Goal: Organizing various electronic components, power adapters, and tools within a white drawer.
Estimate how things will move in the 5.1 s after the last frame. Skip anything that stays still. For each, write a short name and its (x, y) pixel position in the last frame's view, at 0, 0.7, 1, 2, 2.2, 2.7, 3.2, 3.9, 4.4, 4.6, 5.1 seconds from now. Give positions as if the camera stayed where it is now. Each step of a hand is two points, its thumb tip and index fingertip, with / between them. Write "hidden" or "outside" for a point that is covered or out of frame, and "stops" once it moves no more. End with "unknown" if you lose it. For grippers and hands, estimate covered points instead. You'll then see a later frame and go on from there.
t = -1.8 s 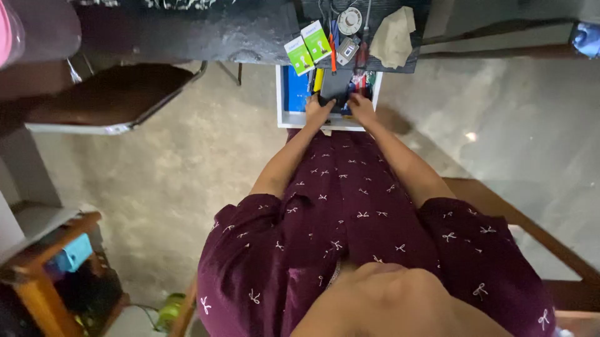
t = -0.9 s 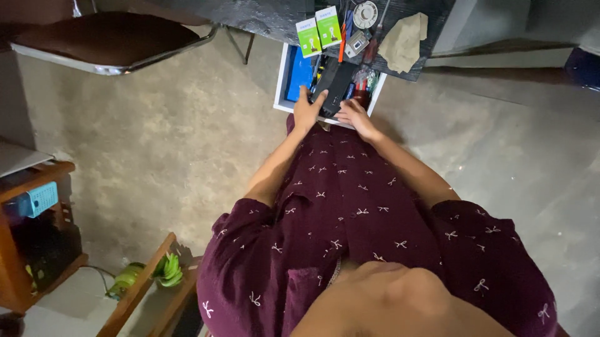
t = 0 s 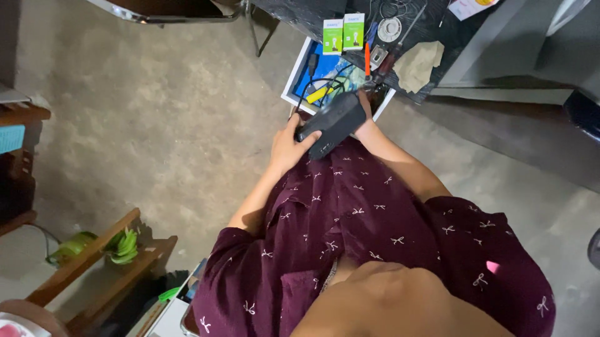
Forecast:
black power adapter: (332, 124) (276, 122) (231, 111) (58, 7) outside outside outside outside outside outside outside
black power cable: (330, 84) (363, 73) (340, 78) (235, 39) (234, 46) (264, 36) (283, 37) outside outside outside outside
left hand: (318, 134)/(301, 126) (272, 127)/(265, 126) (231, 121)/(227, 126) (120, 47)/(129, 58) (164, 35)/(168, 44) (208, 27)/(204, 30) (238, 20)/(236, 19) (245, 16)/(243, 18) (244, 11)/(242, 11) (243, 4)/(239, 3) outside
right hand: (361, 87)/(342, 93) (330, 118)/(332, 105) (338, 116)/(340, 108) (294, 53)/(291, 50) (296, 26)/(288, 29) (328, 10)/(321, 8) (348, 15)/(342, 12) (343, 14)/(354, 4) (338, 17)/(351, 7) (335, 14)/(348, 3) (322, 17)/(345, 4)

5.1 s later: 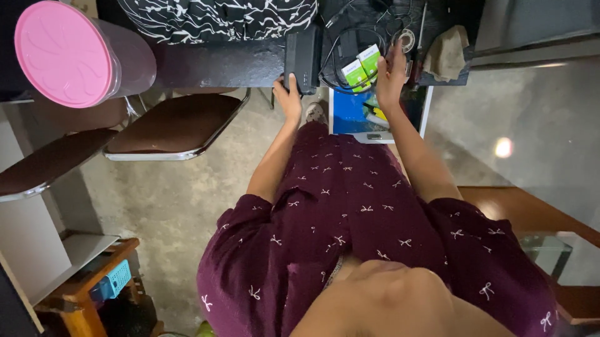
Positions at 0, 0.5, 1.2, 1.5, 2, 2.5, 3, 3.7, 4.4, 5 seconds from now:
black power adapter: (302, 59) (293, 56) (259, 94) stops
red utility knife with blue packet: (375, 119) (375, 119) (375, 119) (375, 119) (364, 114) (365, 123) (363, 128) (376, 99) (372, 60) (360, 93)
yellow-handled tool: (379, 113) (379, 113) (379, 113) (379, 113) (379, 113) (360, 127) (354, 136) (354, 138) (319, 104) (284, 80)
left hand: (290, 75)/(283, 76) (299, 84)/(271, 80) (351, 130)/(348, 121) (348, 125)/(335, 121) (351, 115)/(338, 114) (350, 107)/(341, 114) (354, 109)/(345, 114) (350, 140)/(350, 131) (326, 114)/(319, 106) (298, 86)/(291, 78)
right hand: (380, 58)/(400, 37) (386, 78)/(394, 64) (370, 128)/(386, 94) (363, 131)/(377, 104) (365, 132)/(372, 102) (368, 140)/(368, 117) (364, 132)/(366, 125) (377, 98)/(387, 76) (371, 61)/(386, 35) (345, 132)/(343, 122)

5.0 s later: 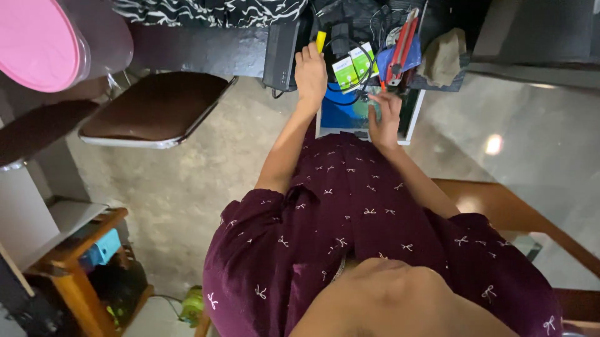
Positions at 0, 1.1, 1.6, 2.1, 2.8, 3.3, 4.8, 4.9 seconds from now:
yellow-handled tool: (320, 42) (311, 70) stops
blue and green printed sheet: (358, 110) (358, 110) (358, 110) (360, 113) (367, 105) (370, 106) (325, 129) (324, 127)
left hand: (322, 54)/(315, 45) (317, 115)/(316, 103) (329, 131)/(327, 123) (344, 135)/(344, 127) (348, 133)/(338, 125) (352, 118)/(354, 121) (324, 159)/(326, 157) (324, 157)/(326, 155)
right hand: (371, 107)/(372, 95) (362, 134)/(361, 128) (355, 102)/(356, 86) (374, 140)/(379, 131) (411, 123)/(401, 125) (427, 124)/(414, 126) (401, 101)/(404, 96) (401, 91)/(403, 87)

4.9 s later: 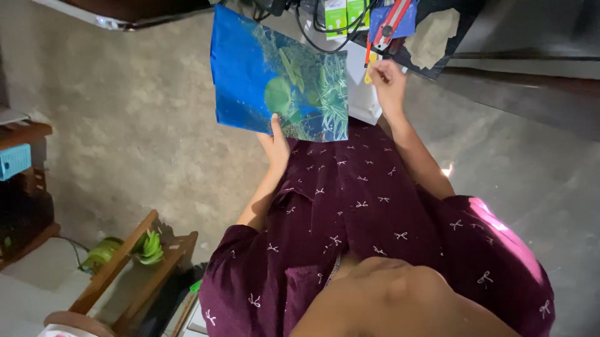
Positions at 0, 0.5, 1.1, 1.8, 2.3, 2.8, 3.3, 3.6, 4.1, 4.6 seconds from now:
blue and green printed sheet: (281, 81) (263, 84) (258, 91) (260, 89) (264, 86) (287, 96) (298, 84) (258, 134) (273, 110) (271, 72)
small yellow tool: (369, 70) (348, 21) (348, 21) (348, 21) (348, 21) hidden hidden hidden hidden hidden
left hand: (274, 115)/(278, 114) (264, 115)/(267, 112) (263, 117)/(268, 115) (264, 113)/(268, 110) (265, 113)/(266, 107) (272, 118)/(276, 110) (241, 136)/(242, 124) (228, 122)/(230, 101) (252, 103)/(256, 94) (244, 84)/(247, 71)
right hand: (371, 70)/(373, 66) (353, 90)/(353, 87) (340, 107)/(351, 84) (354, 92)/(351, 87) (341, 77)/(342, 63) (337, 95)/(334, 87) (321, 74)/(308, 54) (310, 137)/(277, 126) (320, 113)/(315, 79) (362, 62)/(368, 32)

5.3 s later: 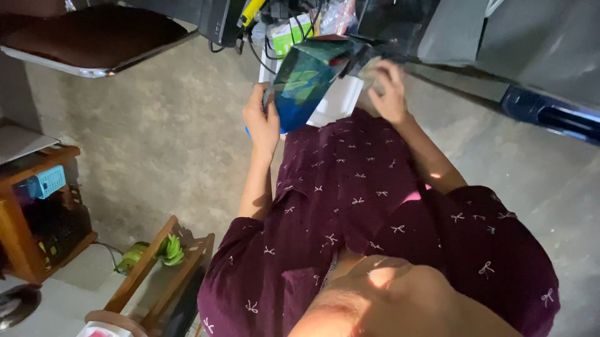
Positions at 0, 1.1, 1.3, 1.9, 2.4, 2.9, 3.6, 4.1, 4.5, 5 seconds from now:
blue and green printed sheet: (305, 82) (232, 80) (235, 83) (233, 78) (268, 79) (345, 105) (433, 33) (373, 65) (360, 65) (358, 51)
beige cloth: (373, 73) (339, 86) (309, 81) (312, 67) (326, 93) (402, 76) (422, 13) stops
left hand: (269, 99)/(270, 88) (231, 102)/(230, 96) (240, 105)/(236, 98) (245, 107)/(247, 95) (246, 116)/(250, 100) (279, 113)/(290, 96) (326, 70)/(332, 57) (312, 66)/(315, 46) (329, 96)/(322, 73) (337, 93)/(328, 73)
right hand: (371, 87)/(369, 73) (344, 94)/(341, 78) (323, 89)/(316, 73) (328, 79)/(321, 71) (340, 106)/(323, 95) (403, 89)/(399, 68) (403, 77)/(419, 39) (373, 86)/(374, 72) (376, 89)/(377, 77) (381, 76)/(383, 65)

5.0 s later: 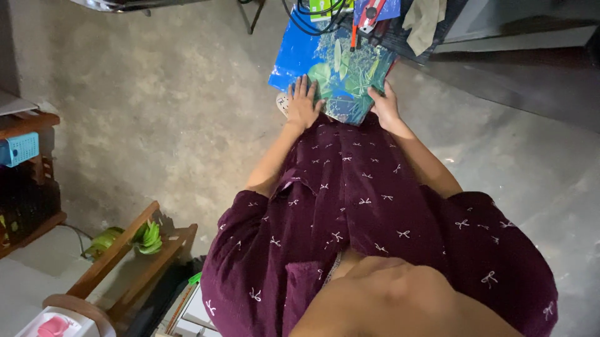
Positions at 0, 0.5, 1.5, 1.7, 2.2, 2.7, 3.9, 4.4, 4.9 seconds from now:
green and white small box: (320, 8) (320, 8) (320, 8) (320, 8) (293, 35) (299, 43) (304, 91) (306, 91) (297, 100)
green and white small box: (341, 5) (341, 5) (341, 5) (341, 5) (317, 33) (320, 47) (321, 93) (319, 93) (312, 102)
blue and green printed sheet: (332, 70) (313, 60) (296, 63) (240, 69) stops
left hand: (323, 100)/(315, 79) (320, 93)/(311, 68) (312, 88)/(307, 78) (306, 74)/(308, 63) (297, 77)/(291, 53) (299, 63)/(303, 50) (296, 105)/(308, 76) (297, 99)/(310, 70) (288, 101)/(291, 82)
right hand: (369, 88)/(372, 76) (343, 104)/(341, 88) (333, 99)/(332, 93) (326, 70)/(324, 55) (315, 54)/(309, 27) (315, 63)/(314, 51) (320, 107)/(321, 76) (320, 101)/(319, 79) (308, 101)/(306, 88)

